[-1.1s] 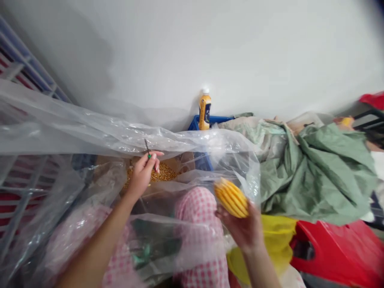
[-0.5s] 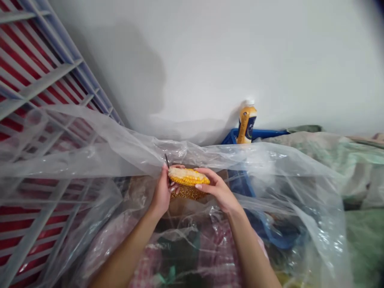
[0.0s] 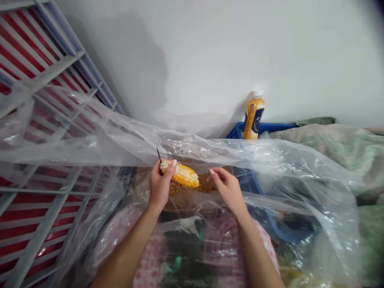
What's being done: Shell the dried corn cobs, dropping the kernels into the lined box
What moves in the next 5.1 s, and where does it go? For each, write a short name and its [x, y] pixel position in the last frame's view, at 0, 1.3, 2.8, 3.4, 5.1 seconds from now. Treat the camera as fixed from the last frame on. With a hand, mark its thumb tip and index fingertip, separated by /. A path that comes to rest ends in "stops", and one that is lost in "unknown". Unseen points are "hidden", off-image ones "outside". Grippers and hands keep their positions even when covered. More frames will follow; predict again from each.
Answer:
yellow dried corn cob: [181, 174] [172, 190] [192, 200] [191, 204] [188, 201]
small green-handled screwdriver: [160, 158] [154, 158] [179, 166] [175, 171] [172, 177]
left hand: [175, 163]/[172, 166] [158, 163]/[169, 170] [188, 173]/[190, 178] [184, 176]/[189, 183] [180, 182]/[192, 194]
right hand: [207, 177]/[204, 175] [204, 174]/[203, 173] [199, 181]/[197, 181] [201, 190]/[195, 186] [204, 213]/[198, 203]

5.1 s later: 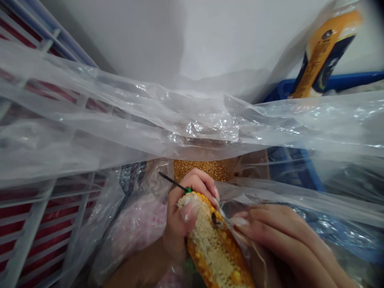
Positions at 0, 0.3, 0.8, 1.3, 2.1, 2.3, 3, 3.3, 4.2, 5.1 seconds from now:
yellow dried corn cob: [215, 244] [216, 242] [216, 244] [209, 239] [216, 245] [218, 245] [216, 245] [216, 245] [214, 242] [209, 213]
small green-handled screwdriver: [179, 186] [182, 181] [184, 181] [174, 169] [190, 178] [191, 177] [192, 177] [191, 177] [187, 175] [197, 165]
left hand: [195, 202]/[219, 214] [198, 194]/[218, 208] [199, 196]/[217, 211] [184, 179]/[205, 198] [209, 194]/[215, 206] [212, 197]/[215, 208] [213, 196]/[214, 206] [212, 196]/[212, 206] [209, 193]/[211, 204] [213, 174]/[207, 180]
right hand: [244, 247]/[233, 231] [240, 234]/[231, 223] unknown

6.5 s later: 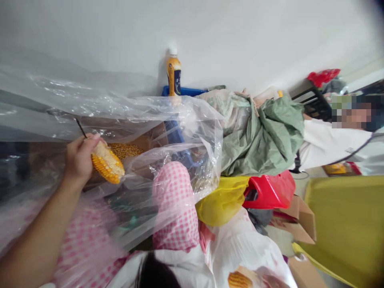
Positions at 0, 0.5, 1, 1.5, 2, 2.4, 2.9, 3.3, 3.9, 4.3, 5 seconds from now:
yellow dried corn cob: [107, 162] [105, 166] [104, 164] [102, 169] [106, 160] [99, 147] [95, 155] [92, 156] [88, 151] [89, 150] [100, 152]
small green-handled screwdriver: [83, 131] [80, 133] [81, 136] [92, 139] [99, 145] [104, 149] [109, 153] [107, 151] [109, 150] [109, 159] [112, 163]
left hand: [100, 138]/[104, 145] [93, 138]/[98, 149] [96, 138]/[96, 149] [108, 144]/[104, 146] [89, 132]/[96, 144] [59, 130]/[80, 136] [66, 129]/[82, 139] [71, 126]/[83, 139] [50, 123]/[86, 135] [60, 120]/[88, 135] [87, 124]/[100, 141]

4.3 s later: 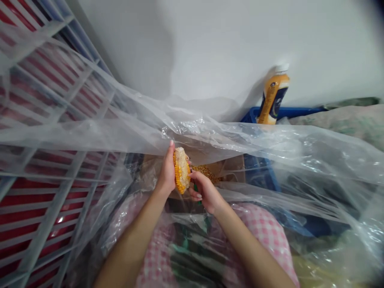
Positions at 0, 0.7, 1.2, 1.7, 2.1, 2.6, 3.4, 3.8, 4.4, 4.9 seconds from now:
left hand: [171, 141]/[183, 155] [185, 145]/[189, 160] [171, 140]/[181, 152] [175, 143]/[181, 154] [183, 145]/[184, 159] [177, 143]/[182, 157] [179, 144]/[182, 160] [183, 146]/[183, 161] [172, 141]/[178, 153] [175, 141]/[180, 154]
right hand: [191, 175]/[190, 176] [192, 181]/[193, 180] [199, 167]/[196, 164] [189, 174]/[191, 161] [188, 176]/[189, 167] [192, 176]/[186, 166] [196, 174]/[188, 169] [190, 175]/[189, 169] [194, 183]/[186, 173] [189, 185]/[185, 177]

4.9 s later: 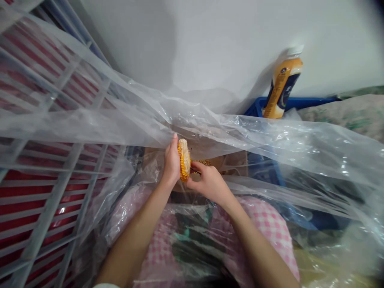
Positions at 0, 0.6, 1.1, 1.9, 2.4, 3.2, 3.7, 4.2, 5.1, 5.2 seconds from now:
yellow dried corn cob: [184, 160] [182, 158] [181, 158] [179, 157] [180, 157] [180, 157] [181, 158] [180, 158] [173, 158] [170, 162]
left hand: [175, 133]/[181, 147] [170, 134]/[178, 143] [169, 133]/[178, 145] [165, 132]/[175, 144] [164, 132]/[175, 142] [164, 132]/[175, 141] [165, 134]/[174, 139] [164, 133]/[174, 138] [156, 135]/[167, 146] [152, 135]/[164, 145]
right hand: [189, 178]/[186, 170] [188, 178]/[185, 162] [188, 181]/[185, 163] [186, 181]/[186, 163] [194, 174]/[190, 157] [190, 176]/[186, 161] [192, 174]/[185, 162] [187, 177]/[184, 162] [185, 173]/[177, 160] [184, 173]/[176, 161]

